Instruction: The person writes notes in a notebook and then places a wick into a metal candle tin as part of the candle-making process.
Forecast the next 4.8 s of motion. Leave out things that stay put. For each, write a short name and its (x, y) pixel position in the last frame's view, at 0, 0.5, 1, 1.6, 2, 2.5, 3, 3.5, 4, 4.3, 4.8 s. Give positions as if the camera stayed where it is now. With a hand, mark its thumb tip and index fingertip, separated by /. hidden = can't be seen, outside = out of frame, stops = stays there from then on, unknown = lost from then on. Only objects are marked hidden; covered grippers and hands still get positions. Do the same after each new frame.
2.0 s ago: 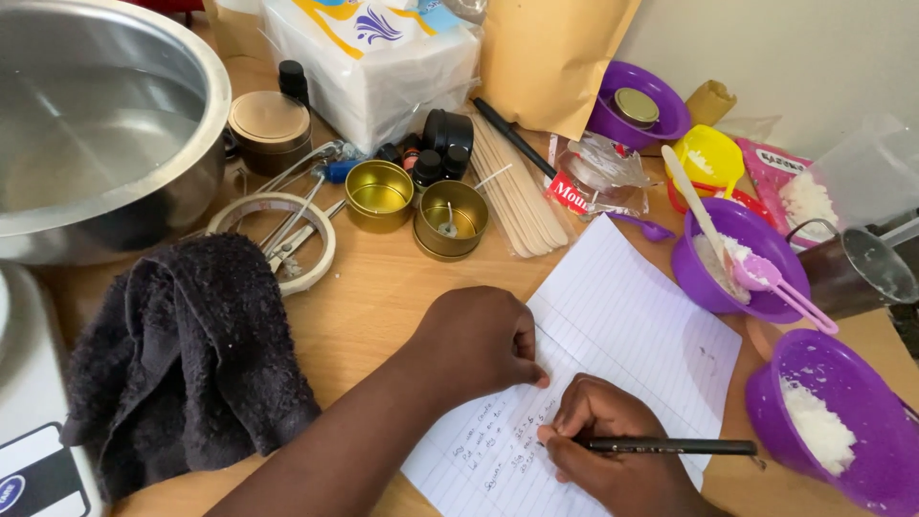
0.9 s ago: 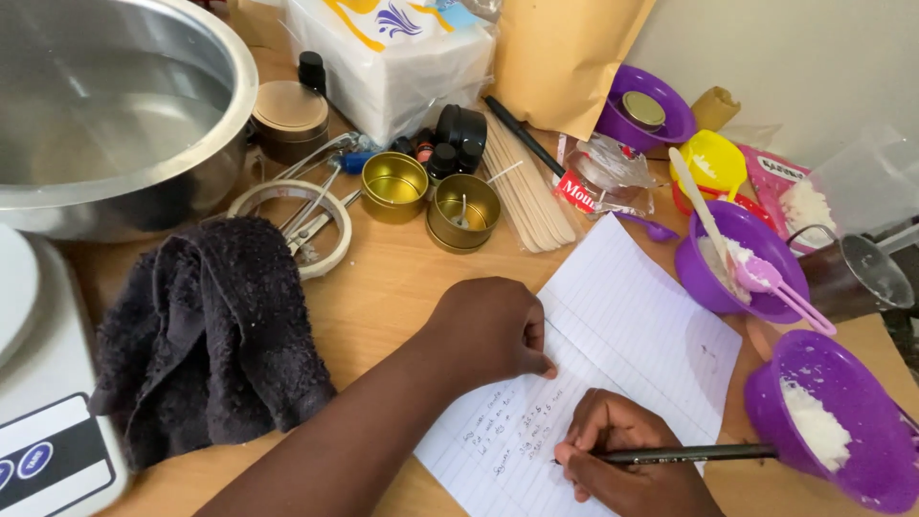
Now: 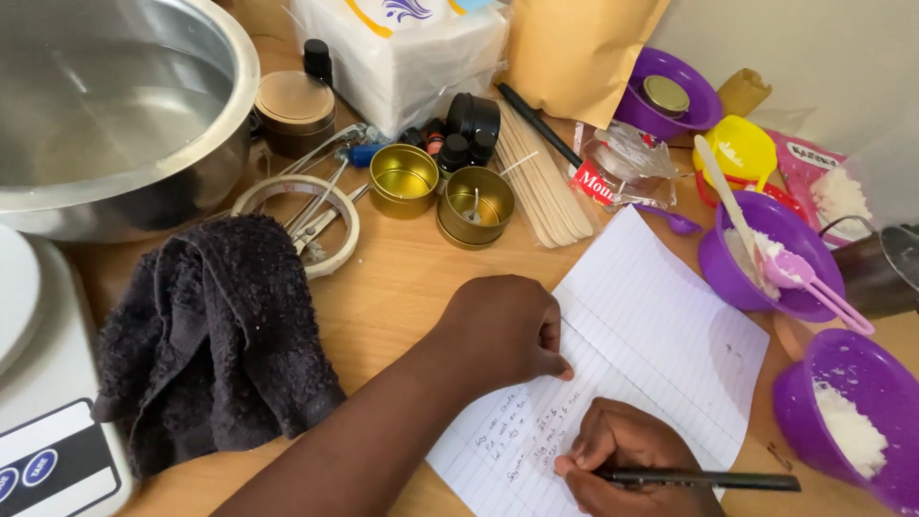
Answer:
black pen: (682, 477) (688, 489) (684, 471) (694, 485) (689, 459) (693, 449) (694, 448) (692, 460) (696, 455) (696, 450) (692, 442)
right hand: (557, 463)/(599, 475) (564, 457)/(604, 471) (564, 453)/(604, 464) (569, 453)/(608, 468) (571, 440)/(609, 456) (583, 436)/(617, 442) (581, 440)/(612, 444) (578, 433)/(612, 445) (579, 434)/(614, 444) (587, 431)/(614, 437) (585, 424)/(616, 430)

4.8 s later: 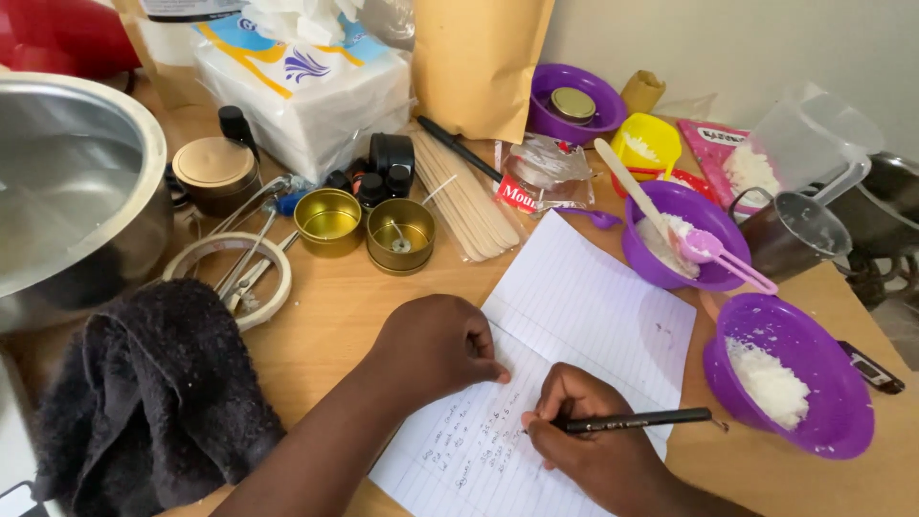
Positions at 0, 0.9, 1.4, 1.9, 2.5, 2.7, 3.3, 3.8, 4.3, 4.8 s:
black pen: (619, 422) (628, 418) (613, 451) (611, 467) (611, 448) (622, 425) (606, 446) (605, 454) (619, 443) (617, 454)
right hand: (526, 423)/(552, 423) (527, 422)/(546, 415) (511, 464)/(544, 462) (508, 460)/(546, 467) (512, 457)/(546, 460) (528, 439)/(560, 442) (509, 460)/(542, 461) (505, 464)/(541, 465) (520, 447)/(555, 455) (513, 452)/(549, 458)

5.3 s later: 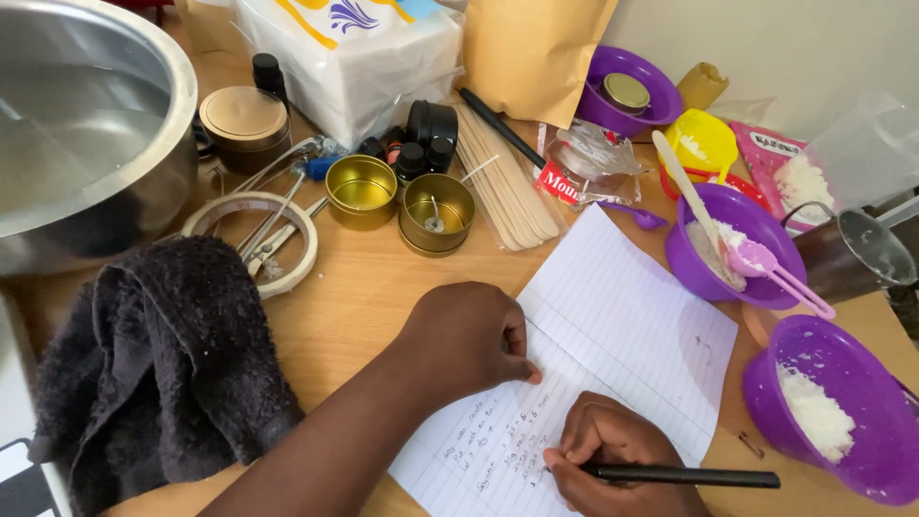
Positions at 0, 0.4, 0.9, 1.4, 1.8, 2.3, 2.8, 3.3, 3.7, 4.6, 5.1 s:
black pen: (663, 475) (664, 463) (662, 460) (665, 451) (672, 438) (673, 450) (678, 441) (678, 440) (683, 430) stops
right hand: (546, 455)/(587, 470) (550, 452)/(588, 467) (547, 452)/(593, 466) (554, 439)/(598, 454) (563, 430)/(597, 442) (564, 427)/(600, 439) (567, 424)/(602, 439) (566, 419)/(605, 434) (573, 416)/(607, 427) (572, 418)/(609, 432) (574, 409)/(604, 423)

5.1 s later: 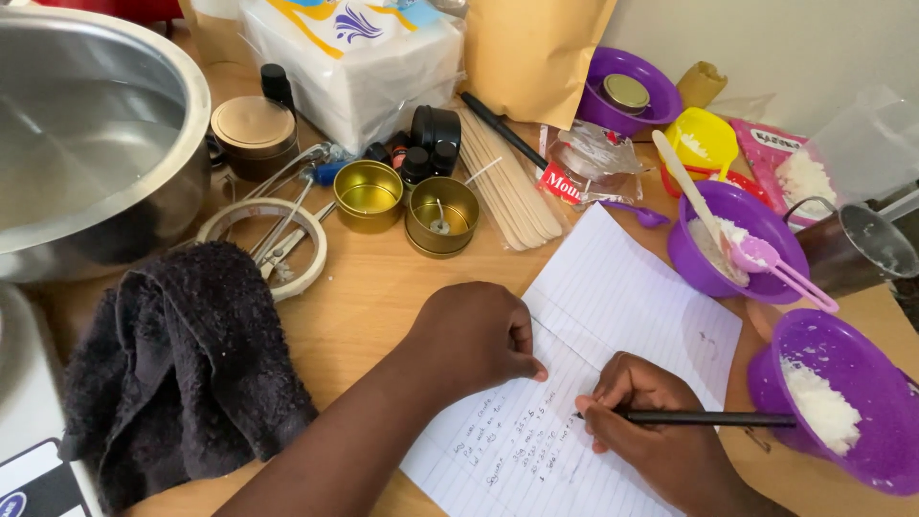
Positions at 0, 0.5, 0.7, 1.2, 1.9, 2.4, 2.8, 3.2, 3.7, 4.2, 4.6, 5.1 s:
black pen: (685, 418) (691, 433) (700, 404) (685, 442) (664, 394) (637, 508) (635, 510) (636, 510) (719, 368) (636, 493) (636, 510) outside
right hand: (579, 404)/(609, 418) (582, 405)/(610, 419) (594, 393)/(626, 404) (577, 446)/(611, 450) (562, 396)/(593, 407) (504, 505)/(538, 507) (507, 492)/(552, 510) (509, 487)/(552, 509) (660, 365)/(679, 368) (512, 493)/(547, 493) (508, 492)/(555, 506) (510, 499)/(555, 515)

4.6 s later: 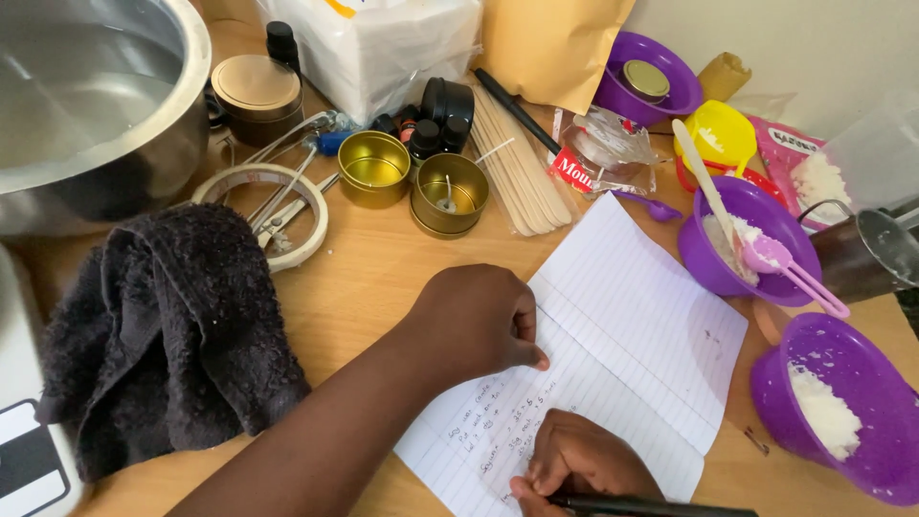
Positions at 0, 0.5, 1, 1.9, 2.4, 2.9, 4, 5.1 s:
black pen: (640, 507) (600, 512) (623, 512) (649, 493) (632, 513) (598, 512) (647, 499) (681, 444)
right hand: (507, 482)/(556, 499) (510, 489)/(556, 508) (511, 483)/(558, 500) (516, 484)/(569, 497) (520, 486)/(561, 505) (520, 503)/(566, 509) (521, 509)/(563, 510) (566, 439)/(609, 448)

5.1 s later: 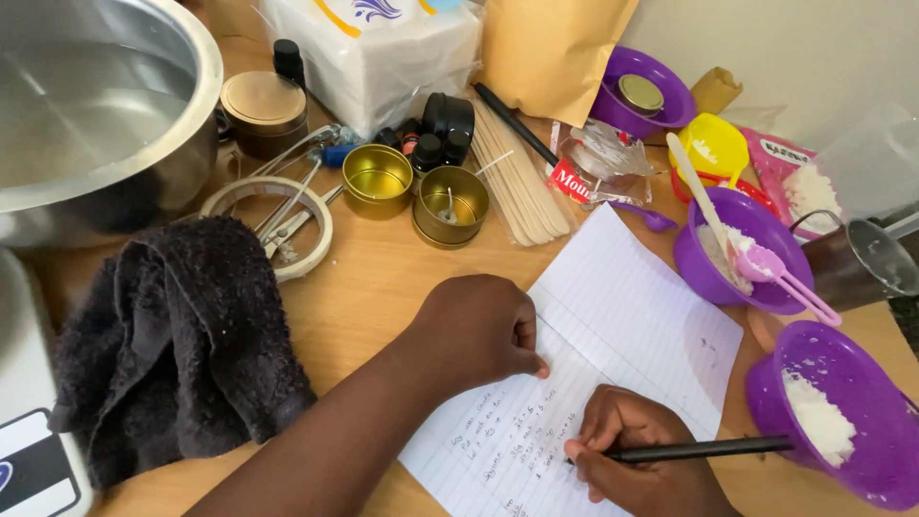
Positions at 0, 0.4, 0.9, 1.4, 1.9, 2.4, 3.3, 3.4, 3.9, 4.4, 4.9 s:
black pen: (679, 451) (686, 467) (683, 460) (687, 463) (686, 448) (691, 445) (710, 421) (720, 422) (727, 415) stops
right hand: (567, 446)/(609, 455) (568, 451)/(612, 466) (567, 442)/(613, 460) (569, 435)/(610, 458) (574, 436)/(612, 448) (576, 429)/(614, 446) (600, 415)/(635, 426) (606, 411)/(641, 426) (615, 390)/(648, 412) stops

